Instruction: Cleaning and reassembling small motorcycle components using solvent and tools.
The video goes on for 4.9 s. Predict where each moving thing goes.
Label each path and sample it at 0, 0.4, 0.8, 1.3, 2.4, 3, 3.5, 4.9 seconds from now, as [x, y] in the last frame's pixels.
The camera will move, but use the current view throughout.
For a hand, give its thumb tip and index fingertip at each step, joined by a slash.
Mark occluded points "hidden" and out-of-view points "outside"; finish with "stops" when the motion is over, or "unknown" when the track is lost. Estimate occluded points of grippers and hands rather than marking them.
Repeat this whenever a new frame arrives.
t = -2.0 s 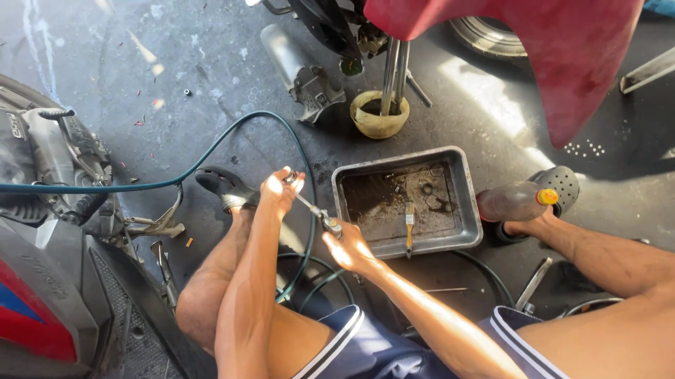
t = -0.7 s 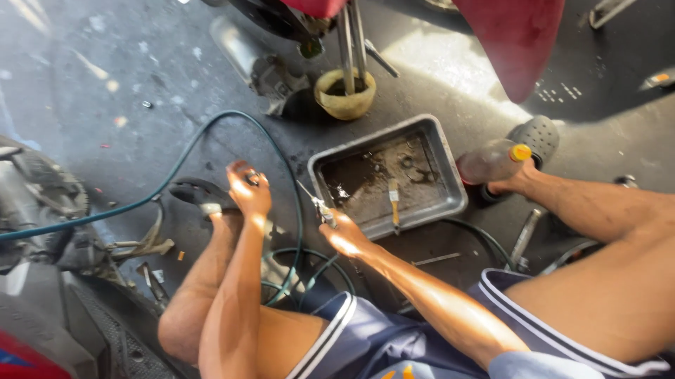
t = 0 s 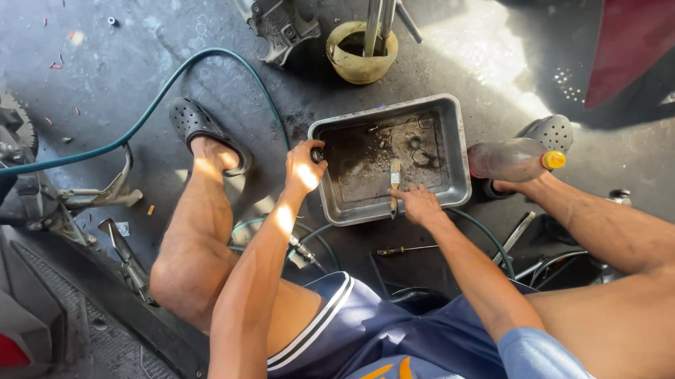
metal air blow gun: [296, 245] [296, 245] [296, 245] [296, 245] [296, 245] [296, 245] [296, 245] [289, 228]
small paintbrush with wooden handle: [394, 186] [355, 163] [376, 156] [386, 159] [369, 158] [382, 150] [377, 154] [390, 185]
small black ring-shaped part: [317, 155] [322, 161] [335, 163] [346, 163] [331, 165] [342, 161] [333, 153] [288, 150]
left hand: [324, 164]/[322, 145] [326, 171]/[326, 151] [341, 176]/[341, 156] [351, 178]/[357, 157] [344, 166]/[339, 160] [349, 164]/[348, 155] [329, 151]/[331, 145] [281, 145]/[287, 137]
right hand: [409, 202]/[390, 195] [353, 168]/[350, 156] [391, 150]/[390, 151] [386, 160]/[385, 154] [369, 168]/[368, 158] [390, 145]/[392, 146] [380, 153]/[381, 150] [286, 258]/[294, 217]

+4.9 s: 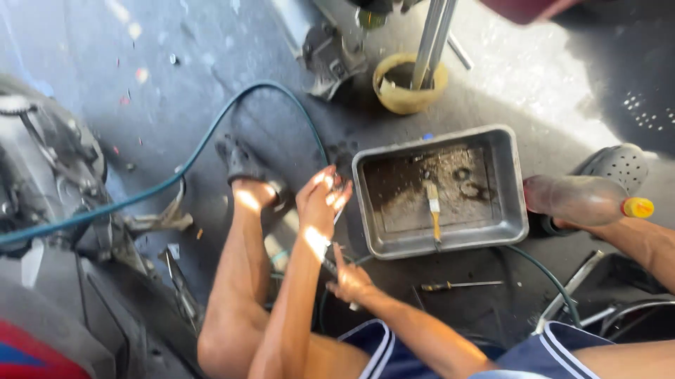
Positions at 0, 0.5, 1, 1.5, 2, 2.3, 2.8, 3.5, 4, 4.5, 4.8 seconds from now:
metal air blow gun: [331, 256] [332, 254] [344, 253] [371, 279] [381, 280] [385, 287] [405, 307] [438, 340] outside [505, 366] [442, 297]
small black ring-shaped part: [335, 183] [320, 182] [307, 181] [322, 176] [320, 175] [319, 177] [318, 175] [308, 171] [306, 173] [305, 173] [335, 166]
left hand: [329, 179]/[334, 170] [342, 178]/[333, 166] [302, 170]/[299, 168] [320, 167]/[307, 168] [317, 164]/[305, 168] [316, 166]/[305, 171] [315, 165]/[313, 171] [298, 161]/[301, 161] [299, 167]/[308, 156] [301, 168]/[310, 161] [331, 158]/[334, 150]
right hand: [328, 287]/[336, 245] [318, 276]/[325, 254] [352, 249]/[345, 243] [352, 248]/[361, 252] [356, 239]/[362, 249] [358, 240]/[363, 251] [357, 236]/[363, 247] [370, 237]/[369, 246] [355, 251]/[357, 260] [350, 245]/[354, 229] [359, 275]/[353, 244]

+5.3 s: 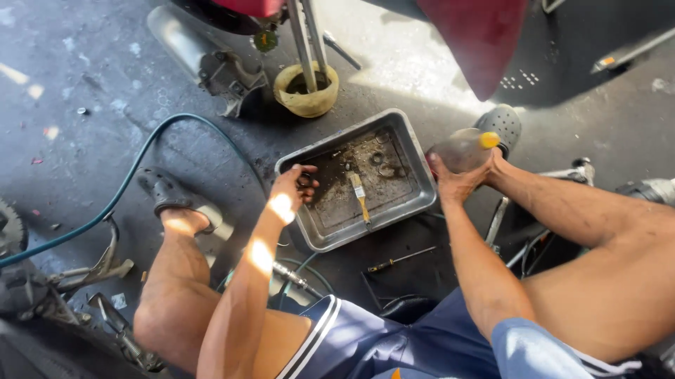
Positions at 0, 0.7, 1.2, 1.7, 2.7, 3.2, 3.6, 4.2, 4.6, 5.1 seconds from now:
metal air blow gun: [278, 270] [278, 270] [278, 270] [278, 270] [278, 270] [278, 270] [278, 270] [166, 232] [166, 271] [203, 285]
plastic solvent bottle with yellow cap: [462, 152] [406, 179] [401, 176] [407, 176] [415, 165] [459, 139] [466, 141] stops
small black ring-shaped part: [304, 181] [320, 189] [319, 188] [322, 186] [317, 173] [316, 176] [275, 174] [193, 170] [246, 191] [243, 188]
left hand: [297, 167]/[314, 169] [315, 179]/[326, 180] [316, 176]/[326, 179] [318, 175]/[327, 176] [324, 167]/[321, 165] [316, 186]/[320, 172] [266, 166]/[269, 160] [192, 173]/[190, 160] [239, 180]/[239, 175] [237, 179]/[238, 177]
right hand: [430, 154]/[493, 152] [397, 200]/[367, 165] [392, 192]/[360, 160] [397, 195]/[364, 161] [407, 182]/[388, 145] [442, 157]/[487, 128] [343, 239]/[342, 233] [266, 265]/[268, 222] [284, 230]/[280, 233] [273, 233]/[286, 242]

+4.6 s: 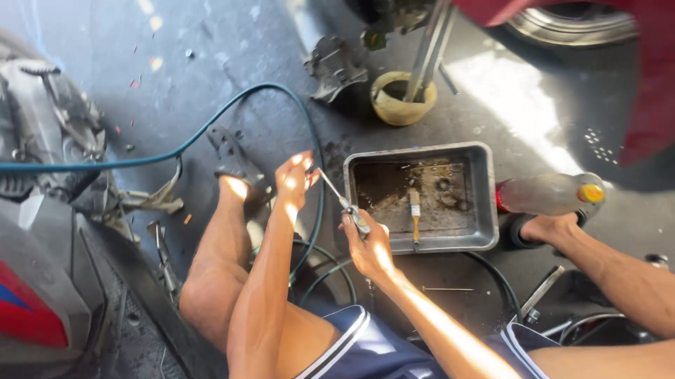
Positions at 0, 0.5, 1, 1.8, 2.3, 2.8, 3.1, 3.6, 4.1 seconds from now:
metal air blow gun: [353, 216] [354, 219] [360, 210] [365, 213] [348, 212] [340, 207] [338, 211] [319, 240] [299, 241]
small black ring-shaped part: [310, 171] [308, 167] [307, 171] [306, 170] [307, 173] [305, 177] [303, 171] [344, 158] [455, 200]
left hand: [308, 159]/[309, 154] [306, 157]/[306, 155] [298, 159]/[314, 163] [318, 162]/[309, 157] [298, 160]/[310, 162] [298, 162]/[310, 164] [295, 159]/[306, 159] [340, 156]/[349, 144] [439, 184]/[447, 158]
right hand: [346, 218]/[340, 220] [339, 218]/[345, 230] [346, 207]/[348, 223] [352, 210]/[352, 226] [342, 212]/[346, 219] [335, 207]/[339, 215] [335, 211]/[340, 218] [320, 258]/[327, 223] [449, 214]/[463, 175]

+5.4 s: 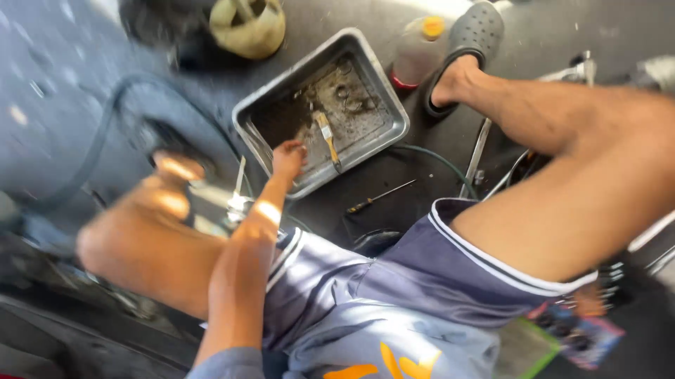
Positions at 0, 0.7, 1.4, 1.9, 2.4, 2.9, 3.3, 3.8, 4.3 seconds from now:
metal air blow gun: [237, 206] [237, 206] [237, 206] [237, 206] [233, 219] [258, 200] [261, 172] [277, 182] [269, 176]
small metal bolt: hidden [303, 99] [304, 101] [283, 131] [163, 149] [180, 138] [188, 127] [214, 125] [448, 166]
left hand: [304, 146]/[302, 141] [310, 157]/[313, 152] [301, 116]/[291, 104] [281, 135]/[281, 131] [155, 156]/[154, 154] [182, 141]/[177, 142] [192, 136]/[187, 132] [216, 129]/[215, 121] [454, 161]/[455, 144]

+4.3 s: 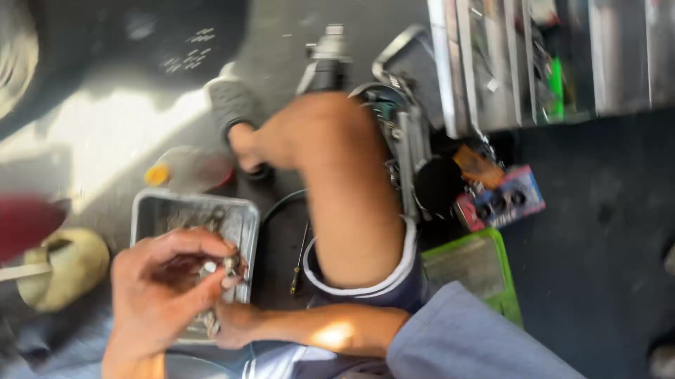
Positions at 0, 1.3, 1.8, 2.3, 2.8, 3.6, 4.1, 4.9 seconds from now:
metal air blow gun: [211, 319] hidden hidden hidden hidden hidden [222, 370] [219, 368]
small metal bolt: [230, 274] hidden hidden [551, 212] [557, 208] hidden hidden hidden
left hand: [228, 269]/[224, 252] [188, 312]/[188, 294] [176, 294]/[159, 266] [231, 297]/[222, 283] [232, 295]/[225, 285] [239, 297]/[231, 285] [194, 275]/[192, 266] [151, 312]/[147, 299]
right hand: [210, 336]/[210, 297] [155, 295]/[170, 321] [490, 211]/[482, 226] [543, 219]/[545, 211] [554, 211]/[557, 205] [597, 167]/[600, 157] [298, 259]/[270, 240] [265, 353]/[260, 340]

